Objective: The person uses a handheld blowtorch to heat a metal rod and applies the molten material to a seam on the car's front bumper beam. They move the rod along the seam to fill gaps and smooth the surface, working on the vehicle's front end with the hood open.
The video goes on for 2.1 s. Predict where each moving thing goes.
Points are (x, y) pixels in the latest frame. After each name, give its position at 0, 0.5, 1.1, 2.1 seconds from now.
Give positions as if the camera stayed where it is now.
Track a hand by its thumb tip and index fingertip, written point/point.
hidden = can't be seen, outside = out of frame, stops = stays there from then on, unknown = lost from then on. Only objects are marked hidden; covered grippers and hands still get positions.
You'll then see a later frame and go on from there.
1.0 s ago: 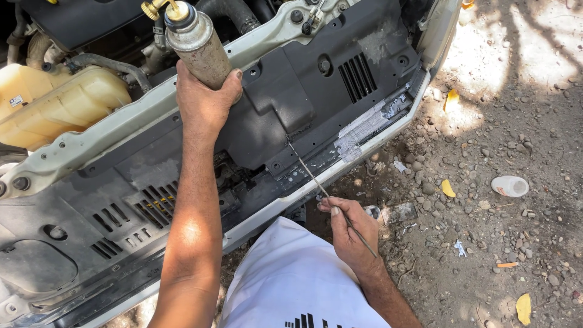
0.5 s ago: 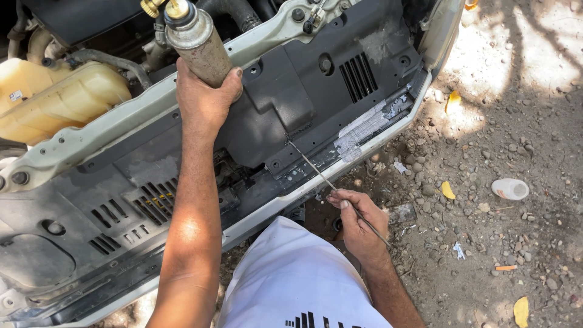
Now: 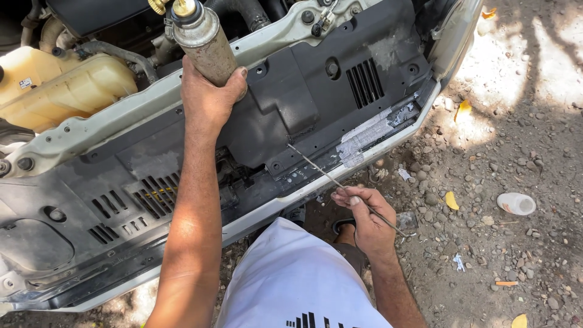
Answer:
thin metal rod: (346, 190) (352, 181) (358, 178) (356, 174)
right hand: (356, 198)/(348, 190) (366, 188)/(356, 181) (372, 186)/(363, 179) (370, 180)/(362, 175)

